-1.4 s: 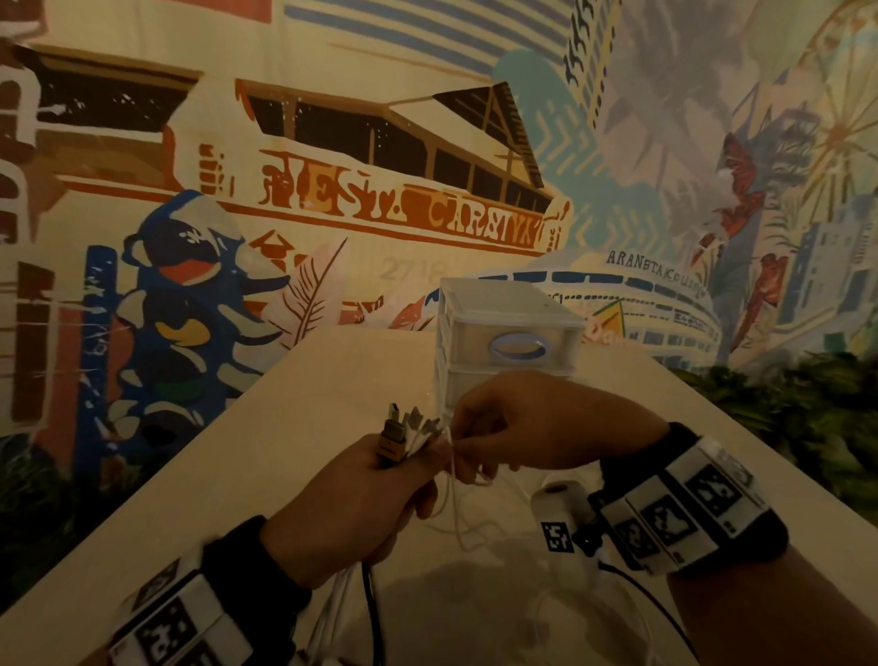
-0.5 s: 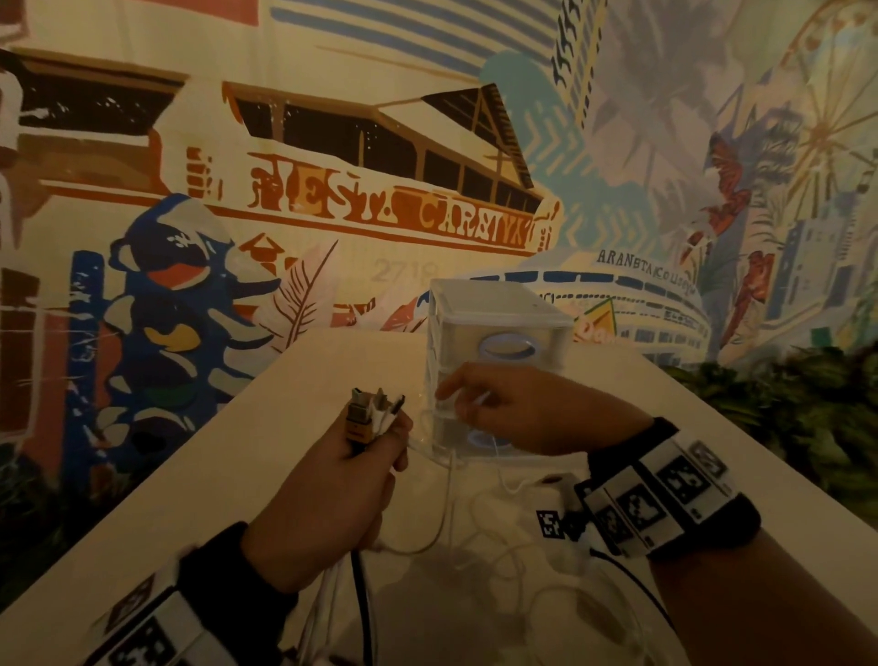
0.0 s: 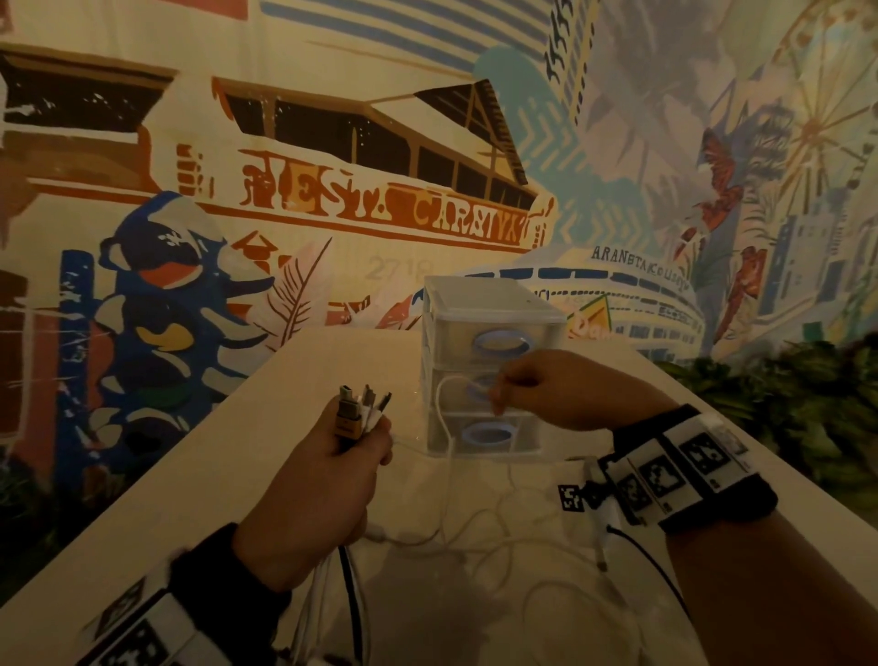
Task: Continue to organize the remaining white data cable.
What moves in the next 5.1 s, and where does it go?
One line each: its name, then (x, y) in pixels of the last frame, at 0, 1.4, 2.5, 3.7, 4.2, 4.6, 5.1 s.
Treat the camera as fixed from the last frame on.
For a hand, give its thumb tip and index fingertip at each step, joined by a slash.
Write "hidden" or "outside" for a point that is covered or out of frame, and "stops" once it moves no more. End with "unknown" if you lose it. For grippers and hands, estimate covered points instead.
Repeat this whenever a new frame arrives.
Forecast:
bundle of black and white data cables: (343, 501) (343, 495) (292, 604) hidden outside outside outside
white data cable: (446, 412) (500, 378) outside hidden outside hidden hidden
left hand: (387, 425)/(384, 444) (408, 373)/(407, 415) (341, 405)/(363, 381) unknown
right hand: (486, 386)/(498, 418) (586, 391)/(564, 413) outside unknown

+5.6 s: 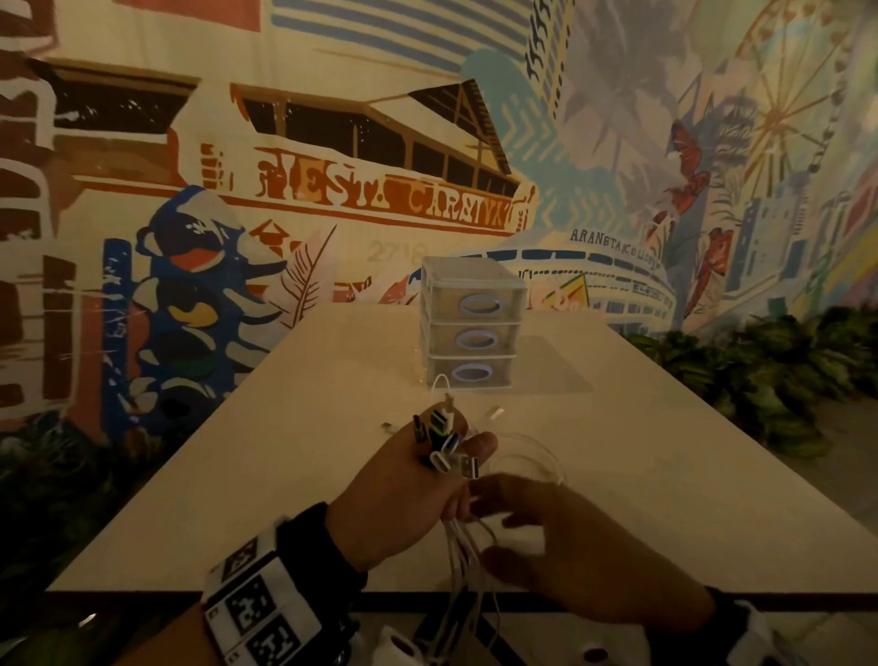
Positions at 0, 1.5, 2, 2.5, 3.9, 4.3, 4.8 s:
bundle of black and white data cables: (456, 522) (457, 541) (462, 564) (462, 535) hidden hidden hidden
left hand: (477, 450)/(461, 461) (488, 489)/(500, 480) unknown
right hand: (475, 549)/(448, 494) (411, 461)/(382, 421) (421, 429)/(392, 440) (478, 441)/(467, 347) unknown

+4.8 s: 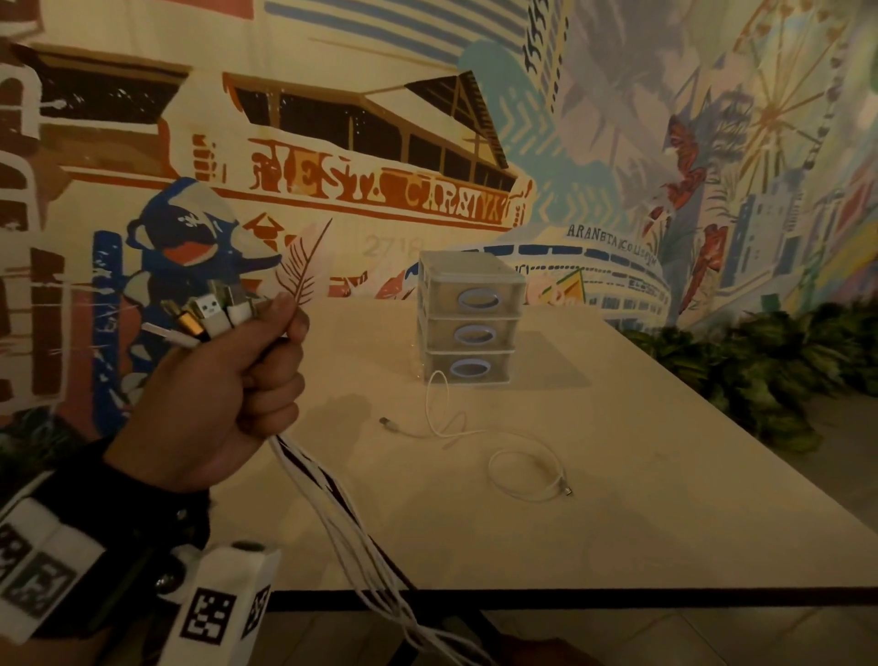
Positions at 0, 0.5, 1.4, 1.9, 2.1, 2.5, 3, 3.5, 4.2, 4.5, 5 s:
bundle of black and white data cables: hidden hidden (306, 495) (311, 480) (314, 477) (361, 473) (364, 489) (352, 494) (387, 506) (354, 486) (315, 464)
thin white data cable: (487, 442) (487, 442) (432, 435) (453, 439) (448, 427) (459, 453) (463, 460) (506, 429) (469, 468) (454, 421) (485, 399)

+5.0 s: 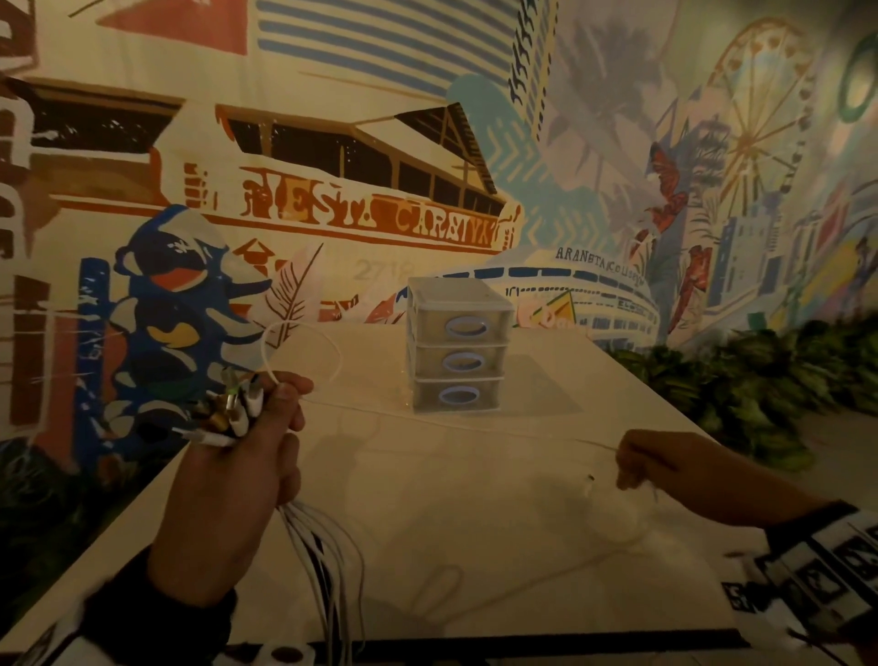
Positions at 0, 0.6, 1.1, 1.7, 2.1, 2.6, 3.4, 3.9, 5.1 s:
bundle of black and white data cables: (291, 511) (262, 505) (337, 582) (371, 605) (312, 567) (322, 576) (389, 607) (338, 546) (394, 567)
thin white data cable: (473, 430) (354, 452) (421, 538) (482, 536) (499, 496) (403, 566) (448, 597) (437, 570) hidden
left hand: (283, 386)/(310, 384) (255, 372)/(281, 380) (390, 447)/(411, 475) (426, 491)/(450, 514) (340, 425)/(377, 446) (364, 435)/(391, 454) (431, 490)/(455, 470) (354, 432)/(376, 483) (422, 481)/(454, 522)
right hand: (623, 455)/(626, 483) (660, 601)/(652, 623) (564, 636)/(554, 654) (469, 502)/(452, 526) (554, 509)/(555, 548) outside (429, 533)/(425, 568) (465, 606)/(475, 651) (389, 614)/(377, 652)

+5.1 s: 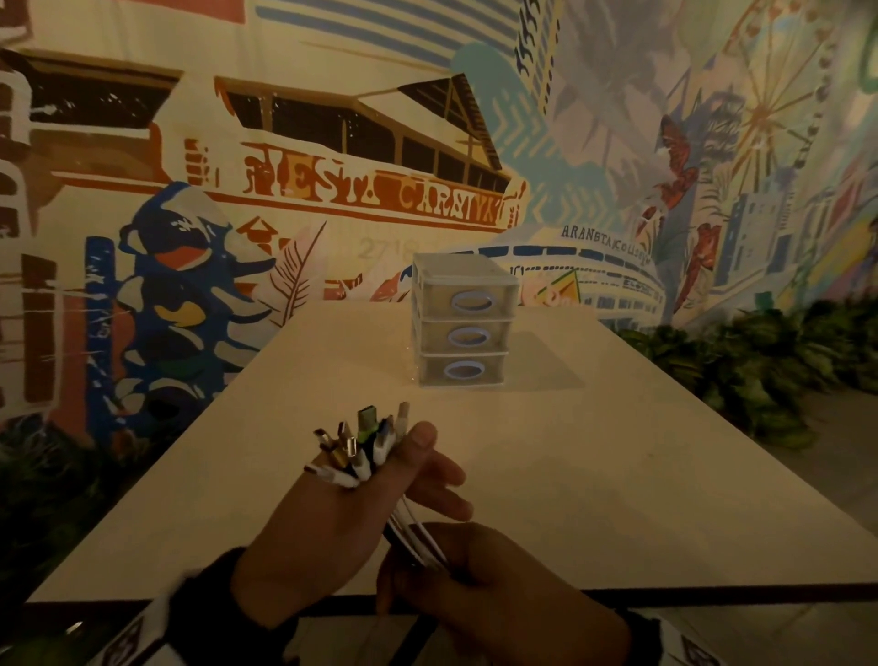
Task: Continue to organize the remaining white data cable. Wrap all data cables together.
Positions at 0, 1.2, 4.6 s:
bundle of black and white data cables: (405, 522) (329, 458) hidden
left hand: (432, 441)/(463, 480) (260, 305)/(286, 314) unknown
right hand: (401, 566)/(389, 599) (572, 579)/(571, 601) unknown

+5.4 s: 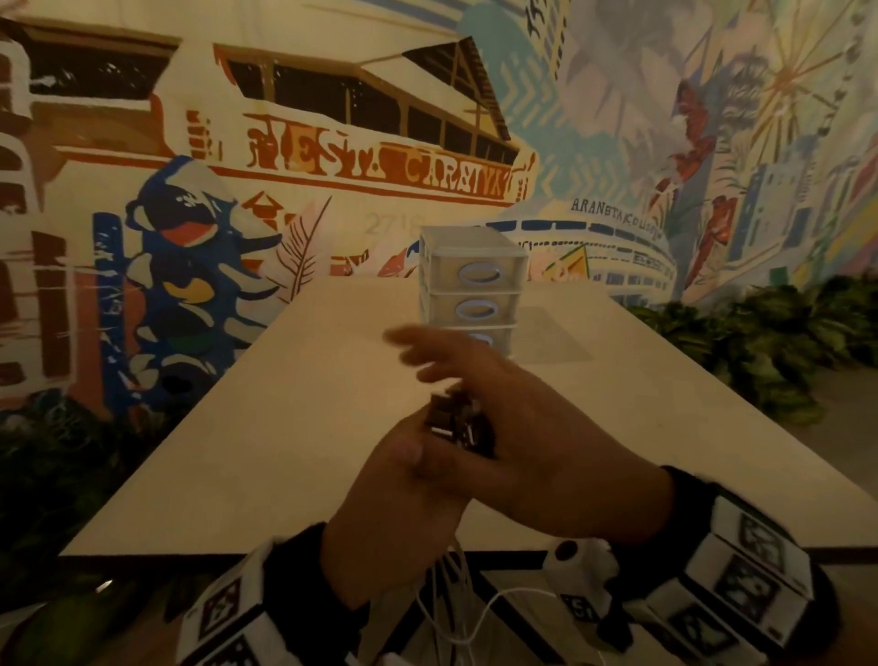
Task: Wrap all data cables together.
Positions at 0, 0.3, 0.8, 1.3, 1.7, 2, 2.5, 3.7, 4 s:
bundle of black and white data cables: (450, 529) (439, 492) (433, 478) (497, 495) (511, 526) (472, 511) (465, 487) (406, 461) (437, 471)
left hand: (398, 383)/(445, 372) (457, 364)/(462, 391) (454, 404)/(456, 404) (453, 498)/(490, 440) (472, 524)/(448, 490) (419, 473)/(403, 487) (463, 503)/(469, 446) (408, 337)/(383, 418) (462, 456)/(464, 408)
right hand: (410, 442)/(394, 338) (415, 459)/(381, 445) (457, 459)/(465, 519) (487, 431)/(484, 494) (439, 506)/(460, 535) (426, 536)/(448, 522) (460, 518)/(492, 531) (445, 491)/(478, 534) (477, 479)/(485, 533)

